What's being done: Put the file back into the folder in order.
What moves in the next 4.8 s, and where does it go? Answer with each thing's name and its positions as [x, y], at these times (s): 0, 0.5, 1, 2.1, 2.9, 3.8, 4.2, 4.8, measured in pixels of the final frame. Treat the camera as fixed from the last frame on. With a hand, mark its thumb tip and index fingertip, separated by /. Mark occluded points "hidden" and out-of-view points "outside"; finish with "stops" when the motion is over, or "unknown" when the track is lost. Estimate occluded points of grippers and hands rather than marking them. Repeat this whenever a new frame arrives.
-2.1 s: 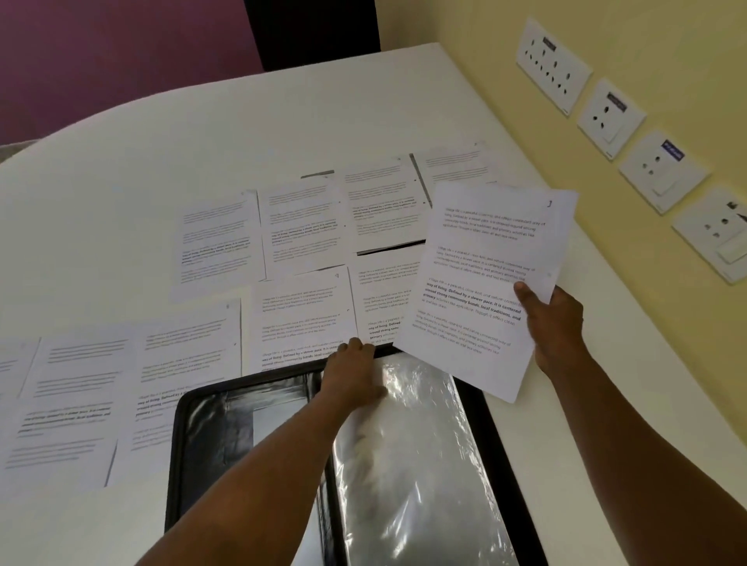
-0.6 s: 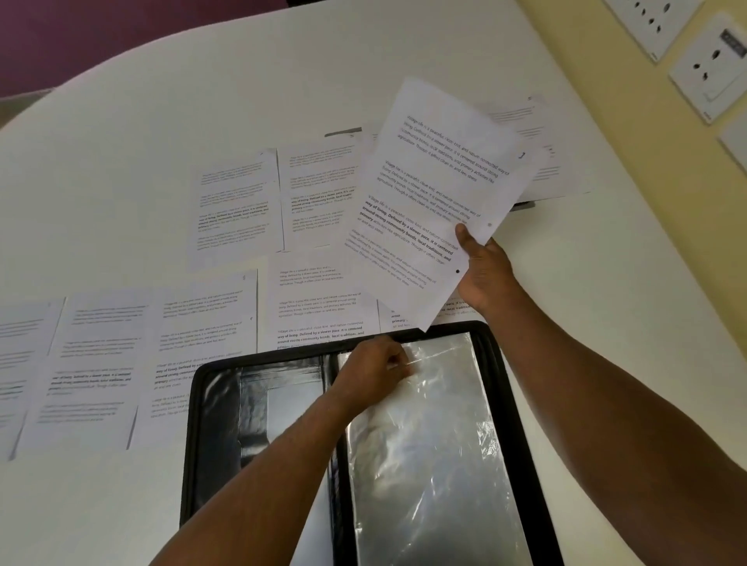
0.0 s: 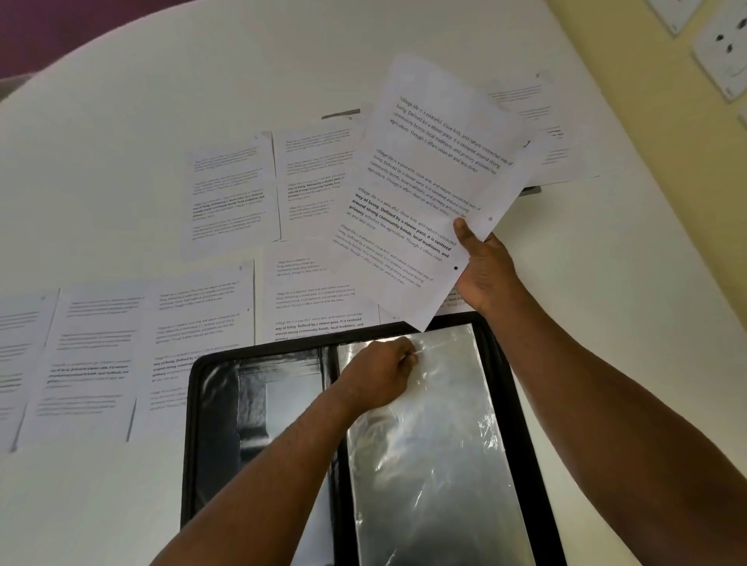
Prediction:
printed sheet numbered 1: [430, 189] [421, 238] [415, 253] [391, 292] [398, 300] [399, 298] [394, 305] [396, 319]
left hand: [411, 356]/[413, 358] [412, 354]/[414, 341] [374, 362]/[377, 355] [392, 347]/[389, 353] [440, 339]/[431, 351] [460, 333]/[458, 336] [455, 324]/[454, 318] [459, 322]/[456, 314]
right hand: [452, 223]/[451, 214] [452, 251]/[450, 243] [452, 252]/[446, 244] [418, 277]/[416, 276] [417, 271]/[417, 269] [425, 272]/[420, 272] [421, 281]/[418, 280] [424, 290]/[424, 294]

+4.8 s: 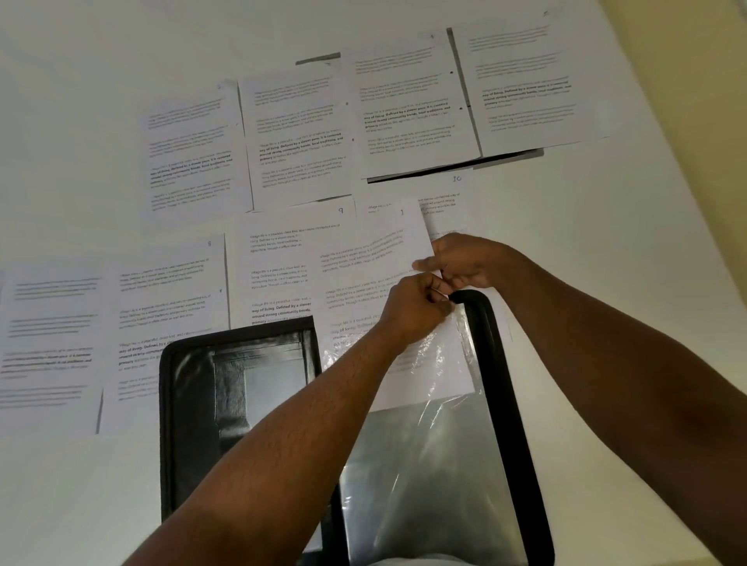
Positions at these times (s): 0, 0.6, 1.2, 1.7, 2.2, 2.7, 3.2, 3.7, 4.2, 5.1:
printed sheet numbered 1: [383, 303] [400, 338] [398, 372] [412, 440] [417, 443] [408, 453] [252, 529] [266, 460] [271, 456] [267, 407]
clear plastic sleeve: [420, 426] [418, 431] [420, 431] [419, 432] [422, 426] [411, 413] [286, 451] [289, 424] [295, 429] [294, 393]
left hand: [451, 304]/[448, 295] [436, 315]/[424, 298] [362, 332]/[368, 330] [363, 328]/[366, 325] [360, 332]/[351, 303] [344, 417]/[339, 398] [227, 502]/[247, 448] [185, 474]/[174, 455] [206, 468]/[197, 441] [173, 205]/[130, 205]
right hand: [414, 268]/[414, 272] [437, 291]/[436, 284] [407, 269]/[407, 264] [433, 331]/[428, 333] [422, 327]/[425, 308] [434, 405]/[430, 398] [209, 464]/[223, 477] [277, 491]/[272, 430] [265, 481]/[282, 433] [232, 190]/[252, 168]

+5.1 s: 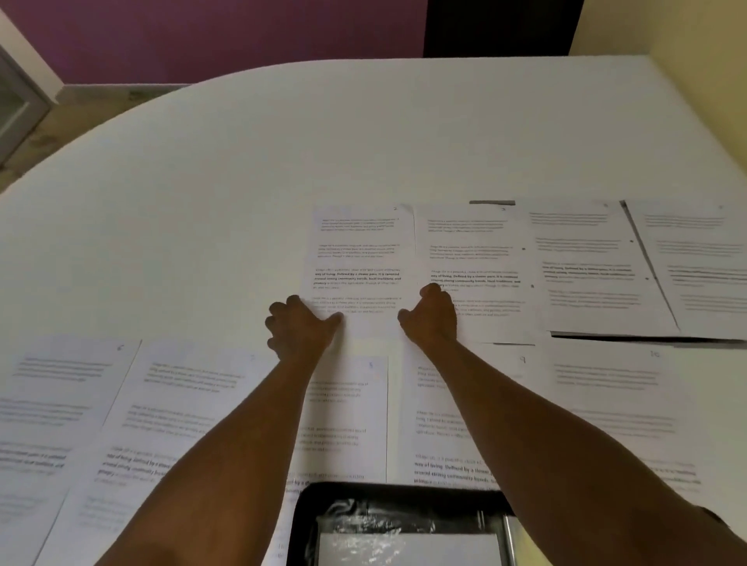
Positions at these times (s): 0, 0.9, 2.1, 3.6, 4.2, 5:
printed sheet numbered 2: [358, 268] [397, 286] outside [633, 382] [642, 375] [629, 371]
clear plastic sleeve: [531, 549] [531, 549] [531, 549] outside outside outside
left hand: [342, 316]/[295, 304] [318, 349]/[314, 335] outside [586, 554]/[585, 551] outside/[614, 565] outside
right hand: [403, 312]/[425, 293] [478, 364]/[476, 351] outside outside/[739, 420] outside [735, 420]/[724, 412]

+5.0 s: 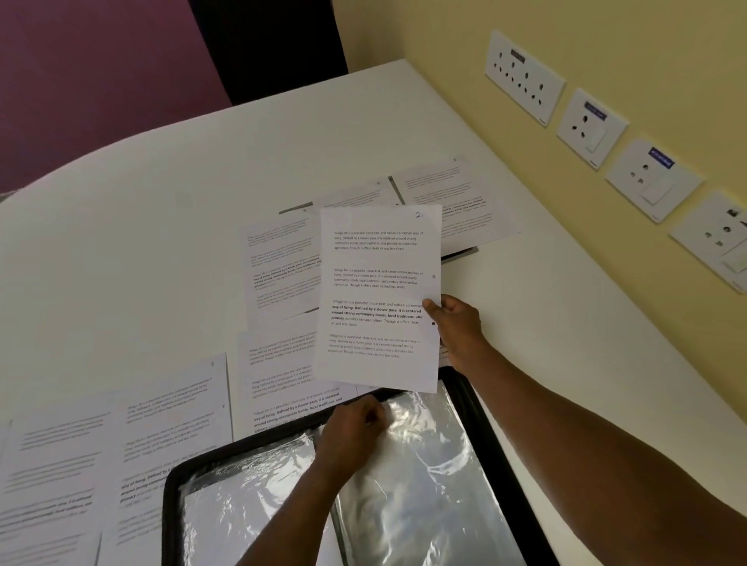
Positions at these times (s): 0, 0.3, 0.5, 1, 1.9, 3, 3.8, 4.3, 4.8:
printed sheet numbered 2: [379, 296] [384, 294] [387, 291] [364, 307] [358, 336] [368, 328] [366, 365] [377, 384] [375, 379]
clear plastic sleeve: [423, 490] [421, 489] [424, 489] [425, 489] [430, 502] [432, 502] [428, 505] stops
left hand: [382, 423]/[386, 423] [383, 417]/[380, 417] [384, 418]/[385, 420] [387, 415]/[398, 408] [350, 431]/[356, 430] [354, 423]/[355, 417] [340, 424]/[345, 423] [368, 413]/[371, 418] [383, 406]/[384, 411]
right hand: [423, 302]/[421, 299] [428, 299]/[426, 297] [430, 299]/[429, 296] [402, 323]/[400, 315] [403, 338]/[398, 328] [410, 330]/[409, 318] [413, 364]/[405, 352] [401, 357]/[398, 351] [385, 345]/[387, 345]

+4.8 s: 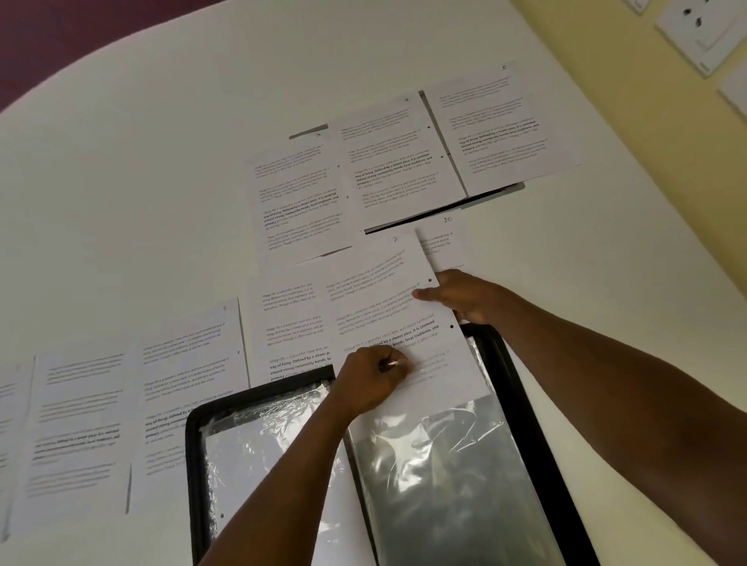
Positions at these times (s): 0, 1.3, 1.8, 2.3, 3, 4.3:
printed sheet numbered 2: [397, 333] [436, 430] [448, 470] [457, 461] [340, 501] [312, 473]
clear plastic sleeve: [449, 464] [447, 461] [449, 466] [456, 452] [345, 484] [331, 475]
left hand: [406, 363]/[406, 368] [403, 357]/[409, 363] [405, 357]/[409, 363] [401, 375]/[377, 339] [303, 545]/[319, 489] [260, 412]/[244, 386]
right hand: [409, 297]/[411, 296] [432, 341]/[431, 332] [435, 358]/[429, 368] [457, 399]/[467, 394] [292, 475]/[293, 508] [311, 396]/[321, 367]

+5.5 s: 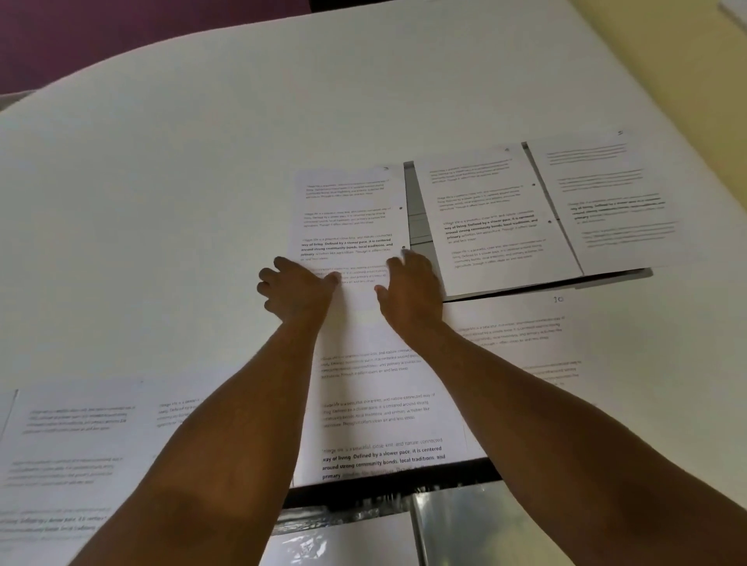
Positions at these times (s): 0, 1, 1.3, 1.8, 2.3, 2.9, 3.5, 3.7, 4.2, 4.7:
printed sheet numbered 3: [348, 236] [413, 359] [501, 508] [583, 515] [674, 432] [646, 374] [641, 362] [637, 359] [617, 348] [592, 318]
clear plastic sleeve: [479, 528] [479, 528] [479, 528] [479, 528] [491, 554] outside outside outside [498, 563] [498, 560]
left hand: [337, 273]/[285, 269] [322, 468]/[327, 428] outside outside [482, 548]/[477, 514] [487, 519]/[482, 490] [493, 505]/[489, 496] [495, 517]/[487, 506] [493, 505]/[491, 496] [487, 530]/[493, 522]
right hand: [377, 283]/[394, 256] [496, 412]/[496, 383] [623, 512]/[591, 498] [702, 555]/[684, 540] outside [746, 428]/[733, 418] [733, 414]/[724, 411] [717, 409]/[715, 409] [690, 403]/[686, 402] [651, 397]/[655, 385]

